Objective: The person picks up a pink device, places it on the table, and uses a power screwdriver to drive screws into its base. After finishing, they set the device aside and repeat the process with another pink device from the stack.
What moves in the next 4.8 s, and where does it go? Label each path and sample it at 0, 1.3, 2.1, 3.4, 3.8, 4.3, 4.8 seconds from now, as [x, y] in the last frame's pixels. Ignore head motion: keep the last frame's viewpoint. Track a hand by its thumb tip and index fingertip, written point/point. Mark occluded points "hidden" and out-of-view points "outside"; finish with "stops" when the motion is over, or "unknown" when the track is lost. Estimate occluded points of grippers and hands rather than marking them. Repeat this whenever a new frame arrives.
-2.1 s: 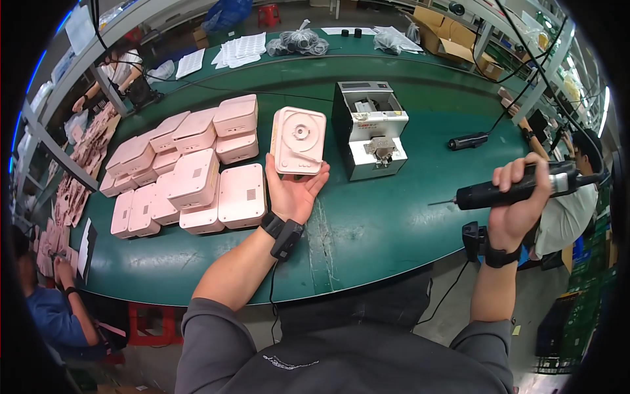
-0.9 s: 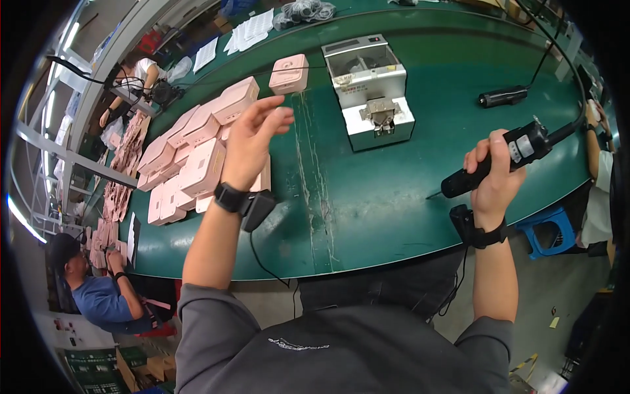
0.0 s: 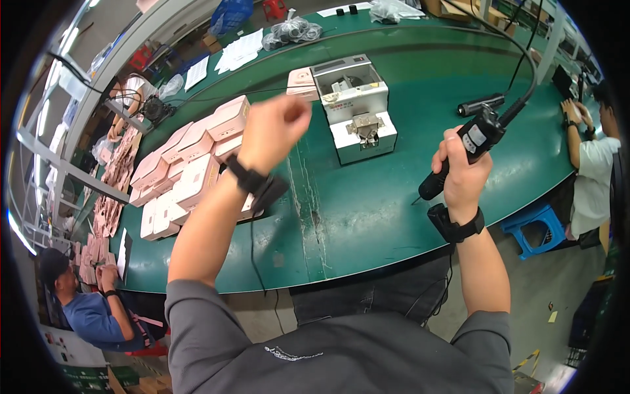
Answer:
black power screwdriver: [463, 153] [457, 168] [386, 63] [406, 73] [384, 83] [366, 95] [389, 66]
pink box-shaped device: [244, 202] [360, 199] [363, 199] [360, 195] stops
left hand: [308, 116]/[306, 110] [347, 232]/[359, 185] [343, 236]/[351, 186] [341, 229]/[348, 183] stops
right hand: [451, 133]/[451, 137] [439, 148]/[443, 149] [369, 29]/[370, 39] [389, 39]/[387, 51] [365, 50]/[365, 62] [348, 72]/[350, 90] [370, 35]/[370, 49]

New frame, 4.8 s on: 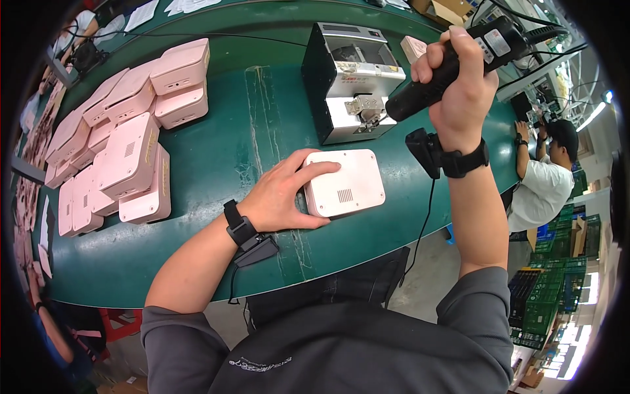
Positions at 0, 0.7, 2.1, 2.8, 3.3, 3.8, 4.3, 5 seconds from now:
black power screwdriver: [456, 69] [419, 81] [468, 114] [461, 139] [462, 101] [458, 110] [448, 149] [448, 66]
pink box-shaped device: [345, 182] [340, 183] [336, 170] [340, 171] [337, 171] stops
left hand: [321, 218]/[337, 168] [321, 222]/[338, 169] [319, 207]/[330, 157] stops
right hand: [456, 31]/[439, 41] [419, 39]/[381, 50] [474, 75]/[452, 80] [470, 110]/[449, 112] [466, 66]/[445, 71] [473, 72]/[444, 73] [459, 121]/[431, 118] [451, 27]/[433, 35]

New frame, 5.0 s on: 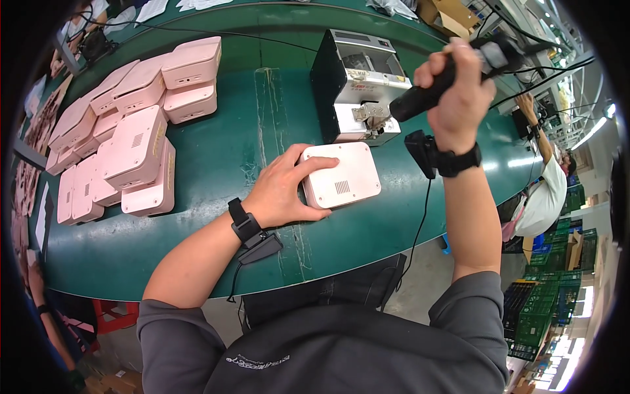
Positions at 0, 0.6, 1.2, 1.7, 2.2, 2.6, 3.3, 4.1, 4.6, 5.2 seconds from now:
black power screwdriver: [455, 79] [444, 156] [415, 148] [544, 189] [462, 181] [465, 197] [458, 182] [445, 145] [452, 159] [453, 68]
pink box-shaped device: [341, 175] [338, 174] [338, 173] [268, 89] [263, 102] [274, 93] [330, 7] stops
pink box-shaped device: [136, 146] [136, 146] [136, 146] [136, 146] [136, 146] [136, 146] [139, 142] [337, 181] [337, 182] [356, 181]
left hand: [323, 211]/[335, 163] [324, 211]/[335, 161] [324, 211]/[335, 161] [229, 109]/[277, 104] [270, 126]/[284, 144] [281, 143]/[263, 133] [175, 153]/[138, 127] [314, 223]/[336, 174] [314, 222]/[333, 169] [332, 216]/[353, 168]
right hand: [461, 42]/[442, 48] [470, 121]/[425, 113] [413, 123]/[386, 121] [593, 188]/[578, 166] [470, 160]/[461, 159] [467, 180]/[462, 178] [460, 163]/[456, 162] [432, 126]/[429, 133] [441, 139]/[440, 144] [443, 35]/[432, 41]

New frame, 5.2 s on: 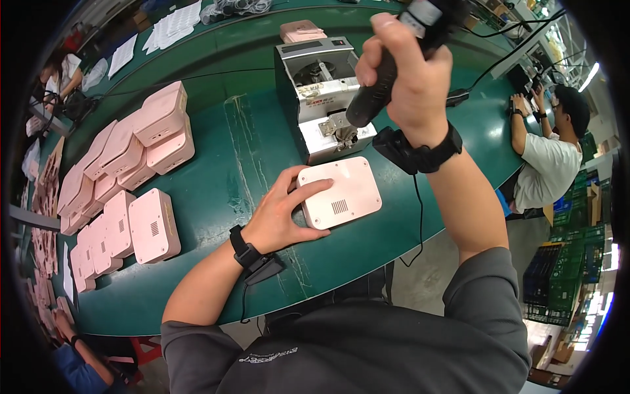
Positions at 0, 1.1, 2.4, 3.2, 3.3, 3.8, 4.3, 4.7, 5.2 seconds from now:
black power screwdriver: [404, 57] [430, 104] [386, 89] [405, 63] [394, 60] [350, 93] [341, 100] [329, 116] [320, 119]
right hand: [380, 22]/[373, 31] [420, 76]/[414, 86] [372, 58]/[364, 70] [387, 28]/[379, 40] [377, 31]/[371, 44] [324, 69]/[316, 73] [347, 62]/[316, 69] [327, 71]/[299, 76] [318, 84]/[300, 93]

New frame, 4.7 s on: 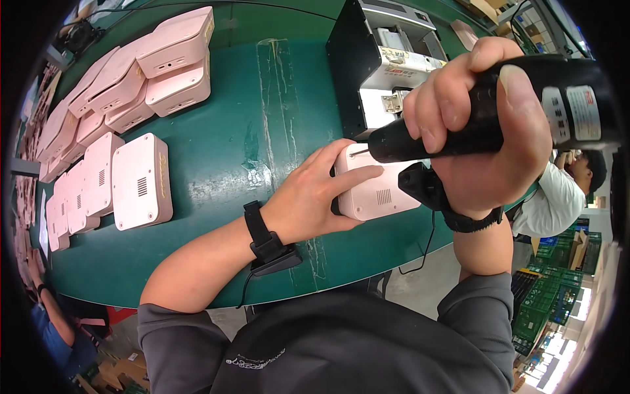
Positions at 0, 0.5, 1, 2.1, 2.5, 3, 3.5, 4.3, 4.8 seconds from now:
black power screwdriver: [487, 113] [467, 108] [541, 102] [520, 173] [519, 166] [519, 94] [519, 196] [530, 95] [519, 220]
pink box-shaped device: [379, 181] [384, 185] [390, 189] [400, 188] [403, 184] [393, 185] [383, 186] [385, 188] [368, 183]
right hand: [518, 66]/[458, 42] [489, 68]/[446, 62] [552, 65]/[530, 64] [535, 151]/[518, 142] [534, 146]/[516, 137] [532, 60]/[506, 56] [543, 181]/[517, 155] [540, 62]/[519, 56] [558, 204]/[538, 154]

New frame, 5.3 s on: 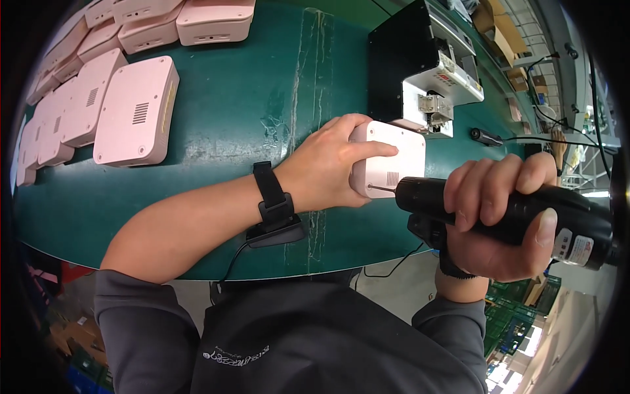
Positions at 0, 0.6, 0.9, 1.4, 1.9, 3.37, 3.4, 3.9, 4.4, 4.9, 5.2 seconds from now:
black power screwdriver: [504, 215] [559, 226] [519, 212] [493, 206] [494, 210] [541, 132] [543, 139] [528, 159] [528, 149] [541, 131] [532, 142]
pink box-shaped device: [388, 160] [417, 215] [365, 131] [392, 20] [453, 16] stops
pink box-shaped device: [137, 111] [137, 111] [137, 111] [137, 111] [140, 109] [396, 174] [395, 173] [395, 174] [395, 173] [395, 174] hidden
left hand: [364, 194]/[392, 151] [343, 208]/[354, 156] [268, 154]/[277, 173] [328, 61]/[328, 61] [187, 134]/[167, 85] [361, 206]/[395, 156] stops
right hand: [554, 221]/[525, 175] [591, 229]/[584, 199] [535, 202]/[529, 188] [497, 190]/[493, 185] [509, 200]/[503, 193] [561, 103]/[541, 96] [562, 110]/[542, 103] [546, 139]/[530, 130] [545, 128]/[528, 123] [557, 103]/[536, 93] [549, 118]/[527, 109]

